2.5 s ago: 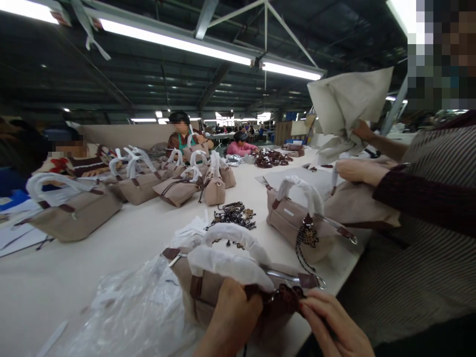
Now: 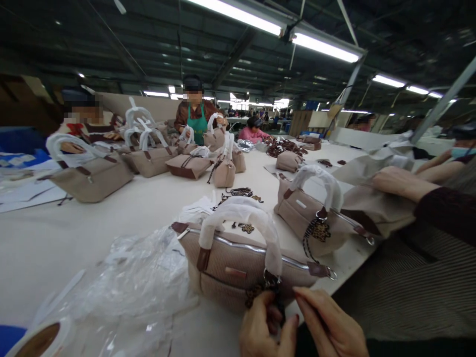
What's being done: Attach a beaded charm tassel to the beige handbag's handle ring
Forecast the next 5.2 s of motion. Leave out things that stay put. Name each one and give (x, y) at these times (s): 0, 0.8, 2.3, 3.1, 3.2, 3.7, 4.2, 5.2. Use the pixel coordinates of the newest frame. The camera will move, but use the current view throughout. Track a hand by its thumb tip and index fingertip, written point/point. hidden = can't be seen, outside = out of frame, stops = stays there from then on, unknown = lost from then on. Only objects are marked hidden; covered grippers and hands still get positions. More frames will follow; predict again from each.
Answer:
dark beaded charm tassel: (266, 297) (269, 297) (275, 304) stops
left hand: (287, 309)/(272, 296) (270, 299)/(270, 306) (265, 293)/(271, 294) (266, 293)/(272, 297) (267, 294)/(271, 297) (270, 293)/(272, 296) (272, 279)/(273, 296) (264, 280)/(263, 290)
right hand: (303, 306)/(293, 292) (301, 316)/(292, 306) (297, 307)/(289, 301) (294, 315)/(287, 309) (293, 318)/(287, 313) (285, 313)/(279, 308) (281, 308)/(274, 304) (282, 305)/(277, 297)

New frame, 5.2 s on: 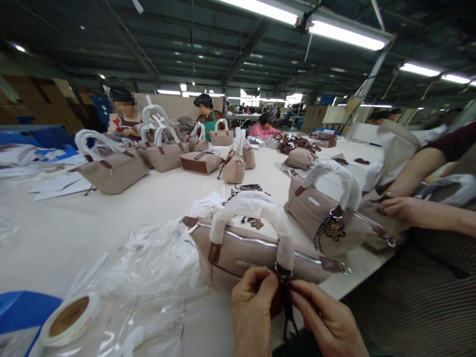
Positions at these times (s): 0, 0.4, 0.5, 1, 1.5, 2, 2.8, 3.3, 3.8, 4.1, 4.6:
dark beaded charm tassel: (285, 298) (288, 296) (287, 294) (288, 289) (289, 288) (290, 290) (291, 293) (292, 293) (292, 295) stops
thin clear plastic tag string: hidden (321, 320) (333, 327) (311, 288) hidden hidden (314, 271) (322, 274) (300, 288) (295, 291) hidden
left hand: (276, 273)/(274, 282) (270, 273)/(271, 281) (273, 278)/(276, 287) (275, 270)/(282, 279) (285, 270)/(282, 268) (273, 272)/(280, 271) (287, 274)/(291, 281) (287, 275)/(291, 282) (290, 290)/(301, 293) (288, 290)/(298, 298) (282, 288)/(294, 294)
right hand: (294, 299)/(288, 291) (328, 311)/(309, 312) (338, 308)/(309, 306) (309, 295)/(300, 284) (297, 272)/(287, 267) (301, 273)/(295, 279) (356, 282)/(350, 271) (363, 284)/(361, 273) (309, 286)/(302, 284) (300, 288)/(295, 297) (296, 282)/(292, 296)

